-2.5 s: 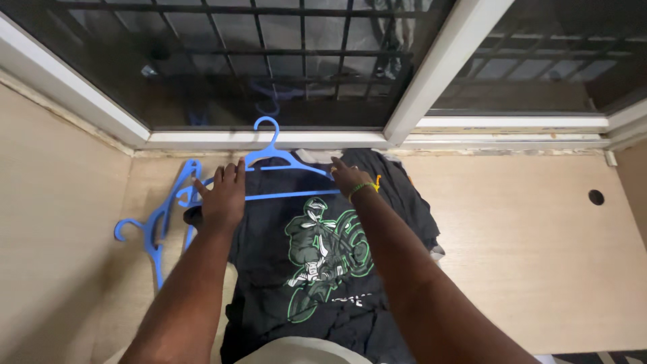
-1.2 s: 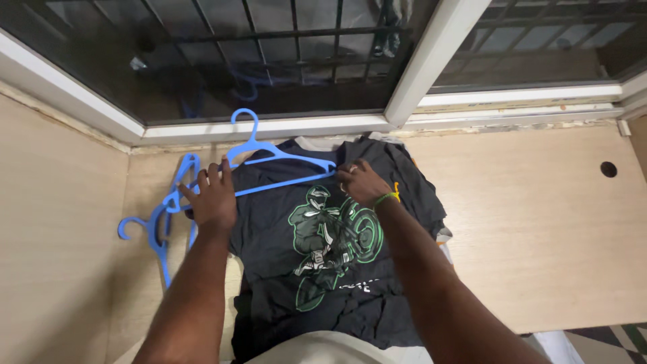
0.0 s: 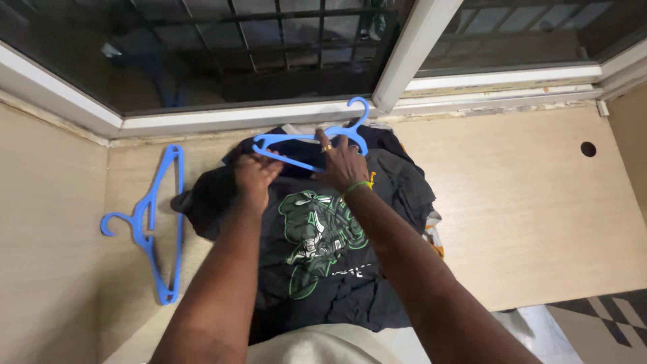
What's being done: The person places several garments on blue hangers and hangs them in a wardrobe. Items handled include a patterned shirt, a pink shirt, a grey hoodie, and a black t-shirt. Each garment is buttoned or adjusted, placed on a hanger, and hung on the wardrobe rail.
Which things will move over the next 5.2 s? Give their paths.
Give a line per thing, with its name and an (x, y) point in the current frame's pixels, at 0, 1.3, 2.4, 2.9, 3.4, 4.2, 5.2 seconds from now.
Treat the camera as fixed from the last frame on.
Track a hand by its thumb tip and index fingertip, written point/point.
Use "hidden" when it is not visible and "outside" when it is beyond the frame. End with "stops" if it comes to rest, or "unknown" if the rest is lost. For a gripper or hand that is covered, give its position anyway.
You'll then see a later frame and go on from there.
blue plastic hanger: (329, 148) (328, 153) (341, 157) (340, 158) (311, 164) (317, 210) (530, 262)
black t-shirt with green motorbike print: (315, 243) (318, 242) (321, 243) (331, 245) (323, 261) (316, 310) outside
left hand: (254, 154)/(267, 155) (252, 151)/(263, 158) (286, 178)/(289, 160) (293, 172)/(302, 163) (272, 174)/(270, 157) (264, 233)/(264, 212) (451, 267)/(458, 238)
right hand: (314, 179)/(320, 129) (301, 170)/(318, 150) (312, 167)/(306, 158) (363, 165)/(373, 149) (329, 181)/(325, 149) (374, 233)/(361, 194) (600, 284)/(583, 256)

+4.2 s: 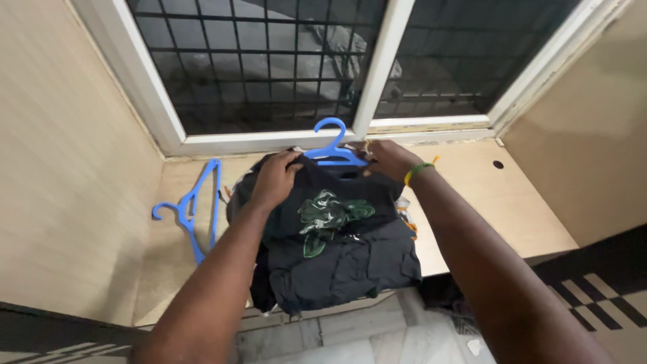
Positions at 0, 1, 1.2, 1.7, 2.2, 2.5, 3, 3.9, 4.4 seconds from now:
blue plastic hanger: (331, 155) (435, 121) (507, 85) outside outside outside outside outside outside
black t-shirt with green motorbike print: (332, 231) (403, 220) (441, 210) (566, 216) outside outside outside outside outside
left hand: (299, 166)/(299, 154) (404, 136)/(405, 121) (463, 95)/(467, 80) (636, 53)/outside outside outside outside outside outside
right hand: (365, 172)/(355, 150) (455, 111)/(452, 113) (543, 69)/(535, 67) outside outside outside outside outside outside

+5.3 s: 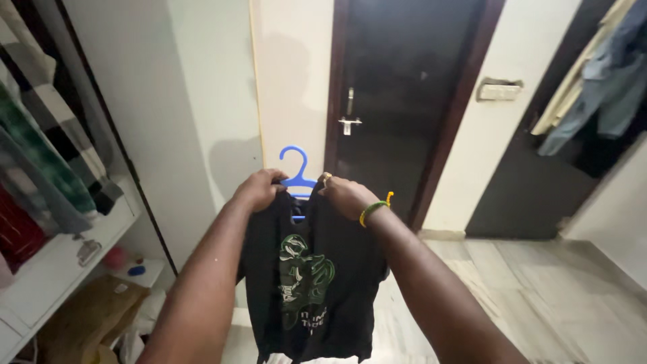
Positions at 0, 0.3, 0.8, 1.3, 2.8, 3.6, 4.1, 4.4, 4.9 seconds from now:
blue plastic hanger: (298, 183) (245, 159) (139, 107) outside hidden outside hidden hidden hidden
black t-shirt with green motorbike print: (308, 275) (273, 240) (203, 196) (18, 187) outside outside outside outside outside
left hand: (282, 186)/(284, 177) (231, 167)/(233, 160) (114, 118)/(114, 107) outside unknown
right hand: (320, 191)/(324, 184) (269, 160)/(267, 153) (184, 115)/(172, 98) (10, 56)/outside outside outside outside outside outside

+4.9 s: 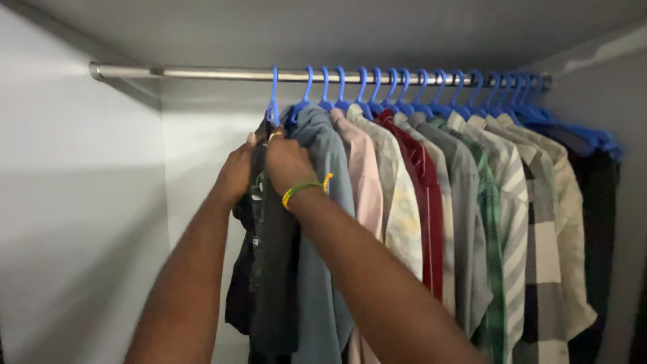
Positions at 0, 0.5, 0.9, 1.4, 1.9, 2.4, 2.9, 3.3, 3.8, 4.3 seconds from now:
blue plastic hanger: (273, 112) (269, 112) (261, 106) (287, 103) (290, 106) (289, 110) (288, 112) (294, 118) (286, 113) (286, 107)
black t-shirt with green motorbike print: (268, 248) (274, 238) (269, 224) (263, 217) (284, 224) (288, 232) (284, 235) (283, 229) (283, 235) (275, 236)
left hand: (250, 140)/(265, 145) (275, 135)/(278, 137) (260, 118)/(260, 117) (277, 109)/(279, 115) (283, 113)/(288, 106) (272, 121)/(281, 116) (285, 142)/(288, 143) (315, 150)/(314, 146) (288, 143)/(280, 133) (286, 116)/(284, 112)
right hand: (274, 143)/(279, 140) (283, 126)/(285, 130) (276, 111)/(280, 113) (272, 113)/(276, 114) (289, 119)/(295, 108) (318, 122)/(325, 109) (310, 150)/(327, 133) (308, 163)/(313, 135) (320, 174)/(326, 139) (317, 201)/(321, 158)

